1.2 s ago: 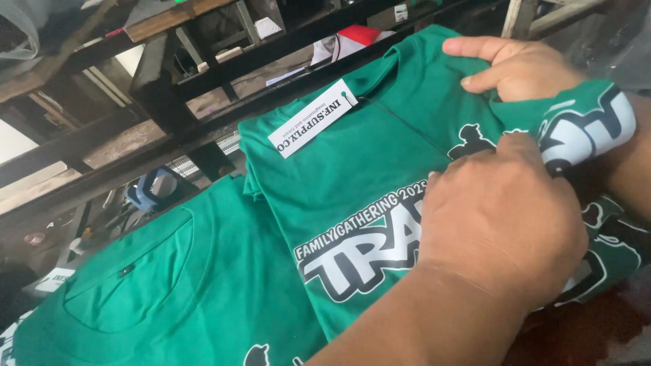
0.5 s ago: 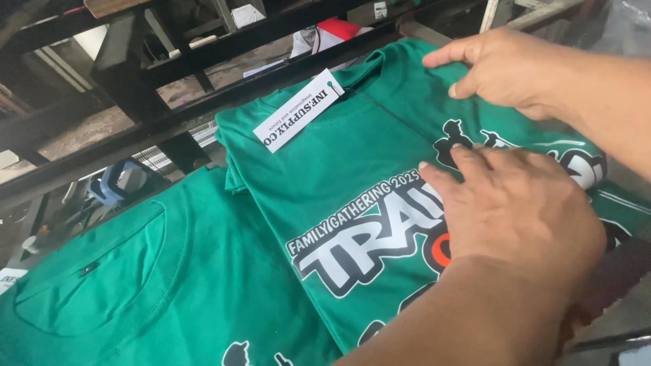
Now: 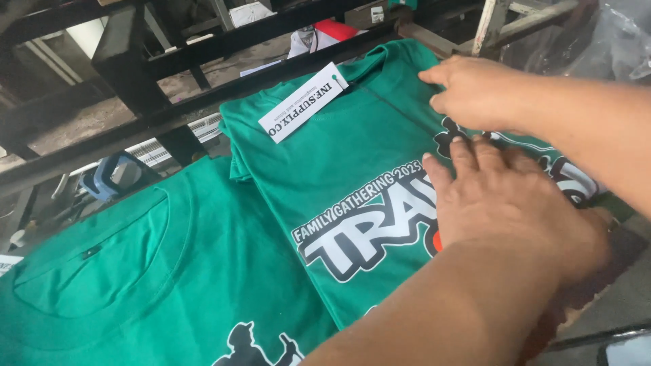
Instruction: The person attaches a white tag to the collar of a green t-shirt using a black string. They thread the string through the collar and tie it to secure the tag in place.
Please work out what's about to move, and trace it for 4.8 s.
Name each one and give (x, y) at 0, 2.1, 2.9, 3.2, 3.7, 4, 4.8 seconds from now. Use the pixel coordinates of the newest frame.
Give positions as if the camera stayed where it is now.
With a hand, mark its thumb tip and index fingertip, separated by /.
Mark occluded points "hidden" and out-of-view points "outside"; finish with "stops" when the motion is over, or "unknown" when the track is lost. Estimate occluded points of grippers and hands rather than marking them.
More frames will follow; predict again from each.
green printed t-shirt with white tag: (392, 188) (131, 279) stops
left hand: (593, 208)/(511, 151) outside outside outside outside outside outside

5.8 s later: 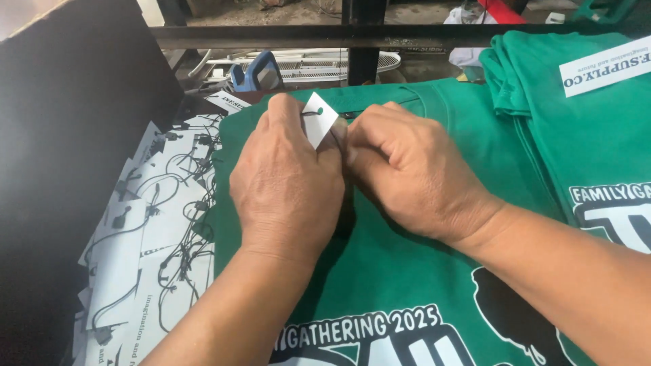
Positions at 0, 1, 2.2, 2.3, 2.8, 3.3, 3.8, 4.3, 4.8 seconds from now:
white tag with black string: (317, 124) (318, 102) (218, 210) (217, 211) (238, 204) (223, 206) (222, 205) (220, 206) (227, 193)
left hand: (330, 125)/(300, 136) (335, 124)/(290, 108) (296, 102)/(300, 123) (287, 105)/(293, 121) (368, 134)/(351, 82) (327, 125)/(325, 137) (339, 124)/(331, 138) (322, 129)/(321, 142) (357, 134)/(344, 97)
right hand: (352, 153)/(363, 164) (347, 156)/(343, 160) (376, 118)/(381, 122) (382, 115)/(386, 119) (378, 124)/(373, 118) (384, 118)/(376, 116) (360, 133)/(362, 140) (366, 120)/(362, 124) (382, 107)/(367, 109)

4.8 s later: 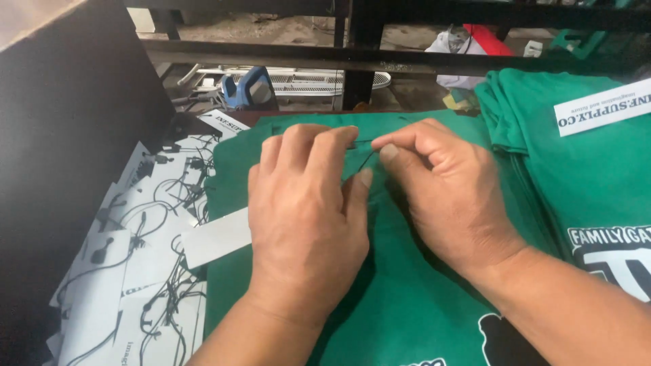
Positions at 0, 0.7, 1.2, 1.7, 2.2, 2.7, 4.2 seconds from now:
white tag with black string: (223, 236) (237, 220) (237, 219) (232, 224) (229, 228) (228, 228) (202, 240)
left hand: (363, 177)/(351, 139) (365, 167)/(371, 165) (368, 178)/(372, 173) (365, 177)/(366, 185) (364, 178)/(364, 186) (362, 176)/(357, 186) (309, 142)/(303, 151)
right hand: (388, 149)/(372, 150) (385, 157)/(381, 179) (388, 167)/(385, 178) (386, 174)/(385, 189) (385, 171)/(383, 186) (379, 170)/(380, 185) (364, 183)/(354, 144)

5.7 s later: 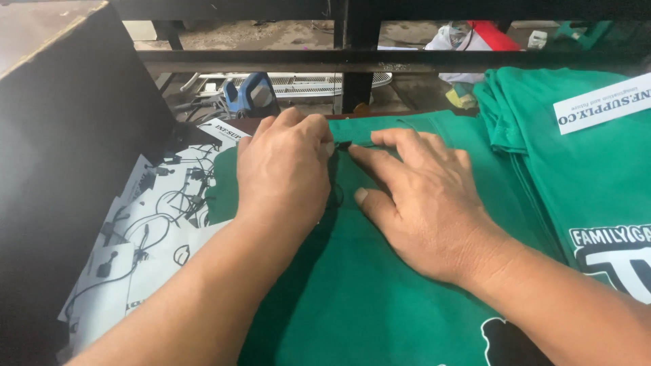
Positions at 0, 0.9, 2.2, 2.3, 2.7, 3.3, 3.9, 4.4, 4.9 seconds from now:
left hand: (318, 143)/(322, 149) (323, 141)/(325, 149) (324, 144)/(324, 150) (324, 145)/(324, 150) (323, 143)/(324, 150) (322, 139)/(322, 150) (327, 146)/(329, 153) (330, 138)/(324, 149) (324, 139)/(320, 154)
right hand: (361, 192)/(353, 153) (359, 196)/(352, 153) (362, 167)/(354, 151) (359, 161)/(354, 153) (352, 146)/(356, 151) (348, 144)/(351, 141) (356, 146)/(351, 140) (344, 147)/(351, 144) (350, 150)/(348, 147)

